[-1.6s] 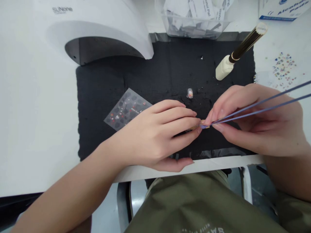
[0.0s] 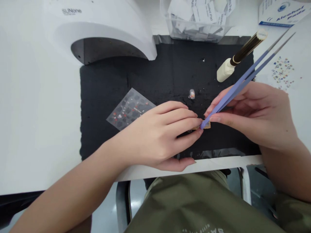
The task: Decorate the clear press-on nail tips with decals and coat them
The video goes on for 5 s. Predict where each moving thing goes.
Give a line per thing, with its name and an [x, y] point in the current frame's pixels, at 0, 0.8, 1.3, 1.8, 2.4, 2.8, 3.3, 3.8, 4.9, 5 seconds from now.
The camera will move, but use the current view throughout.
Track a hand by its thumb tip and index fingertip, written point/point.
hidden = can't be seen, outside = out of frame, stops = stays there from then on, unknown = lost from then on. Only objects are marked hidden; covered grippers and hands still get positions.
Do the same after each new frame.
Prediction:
purple tweezers: [248, 78] [241, 79] [239, 78] [242, 78] stops
wooden holder strip with nail tips: [193, 128] [187, 128] [186, 128] stops
left hand: [197, 156]/[200, 136] [195, 158]/[200, 137] [195, 159]/[202, 135] [194, 157]/[201, 136] [195, 157]/[200, 135] [196, 156]/[201, 134] [191, 152]/[193, 137] [181, 130]/[188, 114] [176, 125]/[188, 118] [177, 125]/[188, 118]
right hand: [207, 121]/[216, 110] [204, 118]/[213, 112] [204, 116]/[214, 109] [205, 118]/[213, 113] [203, 120]/[212, 116] [206, 119]/[215, 119] stops

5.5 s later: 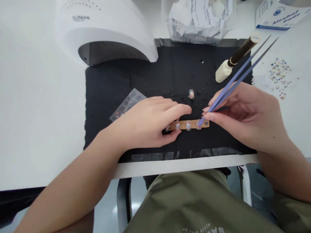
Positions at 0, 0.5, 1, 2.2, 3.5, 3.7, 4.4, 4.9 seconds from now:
purple tweezers: [237, 79] [234, 78] [234, 78] hidden [206, 96] [207, 99] stops
wooden holder strip with nail tips: [183, 125] [183, 125] [183, 125] [174, 104] [157, 85] stops
single nail tip on metal stand: [191, 94] [191, 94] [191, 94] [191, 94] [191, 94] [191, 94] [189, 98] [183, 114]
left hand: [176, 124]/[185, 118] [176, 123]/[185, 119] [178, 123]/[186, 118] [161, 109]/[165, 86] [164, 105]/[157, 100] [180, 125]/[170, 125] [182, 129]/[174, 127] [183, 116]/[191, 110]
right hand: [203, 116]/[214, 116] [202, 116]/[211, 114] [200, 116]/[212, 113] [262, 102]/[275, 79] [211, 105]/[205, 99] [205, 100]/[196, 90] [194, 98]/[189, 81] [190, 116]/[186, 85]

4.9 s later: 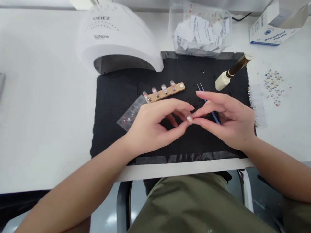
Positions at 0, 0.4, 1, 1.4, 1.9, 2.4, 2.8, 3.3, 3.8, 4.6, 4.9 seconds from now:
single nail tip on metal stand: [190, 119] [188, 114] [185, 115] [188, 114] [189, 114] [195, 121] [197, 127] [195, 125] [197, 128] [193, 117] [194, 118]
cream gel polish bottle: [223, 81] [223, 81] [223, 81] [224, 83] [220, 83] [196, 111] [197, 116] [196, 112] [197, 116] [192, 106] [194, 107]
gold polish cap with brush: [239, 65] [239, 65] [239, 65] [244, 66] [247, 66] [217, 95] [218, 100] [232, 88] [217, 98] [230, 83] [216, 93]
left hand: [187, 120]/[195, 115] [190, 118]/[193, 115] [187, 118]/[187, 111] [189, 118]/[190, 115] [189, 120]/[190, 117] [197, 125]/[199, 123] [197, 128]/[202, 128] [197, 126]/[201, 127] [197, 129]/[202, 130] [193, 119]/[197, 118] [195, 121]/[198, 118]
right hand: [193, 121]/[192, 94] [195, 117]/[194, 97] [237, 79]/[264, 38] [234, 71]/[240, 57] [240, 73]/[251, 55] [217, 101]/[219, 86] [210, 103]/[214, 91] [228, 97]/[238, 74] [215, 103]/[221, 80] [230, 82]/[231, 78] [211, 93]/[213, 101]

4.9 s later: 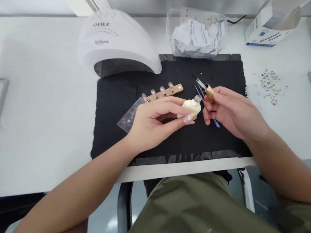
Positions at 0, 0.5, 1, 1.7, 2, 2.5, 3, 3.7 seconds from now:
single nail tip on metal stand: [190, 118] [191, 119] [187, 113] [183, 107] [184, 107] [183, 107] [180, 103] [180, 102]
cream gel polish bottle: [191, 107] [193, 107] [196, 107] [216, 88] stops
gold polish cap with brush: [211, 94] [224, 92] [235, 90] [248, 75] [265, 69] [271, 79] [230, 96] [215, 107]
left hand: [192, 121]/[195, 118] [194, 123]/[197, 120] [195, 119]/[191, 116] [185, 112]/[182, 109] [185, 114]/[183, 110] [186, 110]/[184, 108] [181, 109]/[179, 106] [181, 108]/[178, 106]
right hand: [207, 94]/[210, 101] [195, 119]/[215, 105] [197, 117]/[224, 104] [216, 95]/[241, 84] [220, 92]/[252, 80] [281, 75]/[254, 93] [228, 100]/[219, 97] [208, 111]/[203, 110]

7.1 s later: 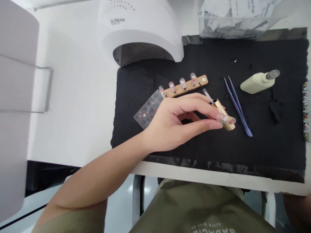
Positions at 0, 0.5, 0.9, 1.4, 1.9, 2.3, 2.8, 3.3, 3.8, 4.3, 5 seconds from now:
single nail tip on metal stand: [227, 120] [227, 120] [226, 123] [227, 128] [220, 117] [234, 140] [220, 116] [214, 109] stops
gold polish cap with brush: [224, 115] [224, 115] [225, 118] [233, 117] [273, 109] [243, 118] [286, 109] outside [284, 118] [283, 116] [280, 116]
left hand: [226, 128]/[224, 127] [234, 129]/[221, 127] [230, 133]/[223, 129] [225, 137]/[235, 136] [224, 123]/[221, 120] [236, 147]/[239, 149] [222, 121]/[223, 119] [215, 112]/[213, 110] [211, 112]/[211, 112] [207, 111]/[210, 110] [205, 112]/[211, 111]

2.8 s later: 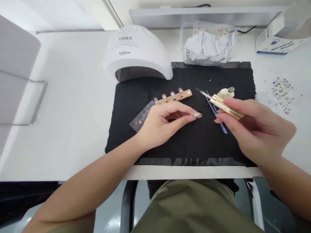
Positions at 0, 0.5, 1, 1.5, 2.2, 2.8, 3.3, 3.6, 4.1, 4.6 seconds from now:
single nail tip on metal stand: [196, 115] [193, 112] [194, 113] [194, 112] [194, 113] [193, 113] [193, 113] [193, 113] [193, 113] [191, 112]
gold polish cap with brush: [227, 107] [238, 110] [226, 112] [226, 111] [224, 111] [224, 112] [228, 110] [223, 113] [225, 111] [232, 109]
left hand: [198, 119]/[198, 117] [194, 113]/[193, 113] [192, 114]/[192, 114] stops
right hand: [219, 118]/[224, 100] [231, 111]/[231, 104] [222, 112]/[221, 109] [222, 111]/[222, 109] [220, 110]/[220, 108] [220, 114]/[220, 108] [224, 108]/[223, 107] [219, 114]/[220, 109] [221, 109]/[220, 108] [225, 107]/[224, 107]

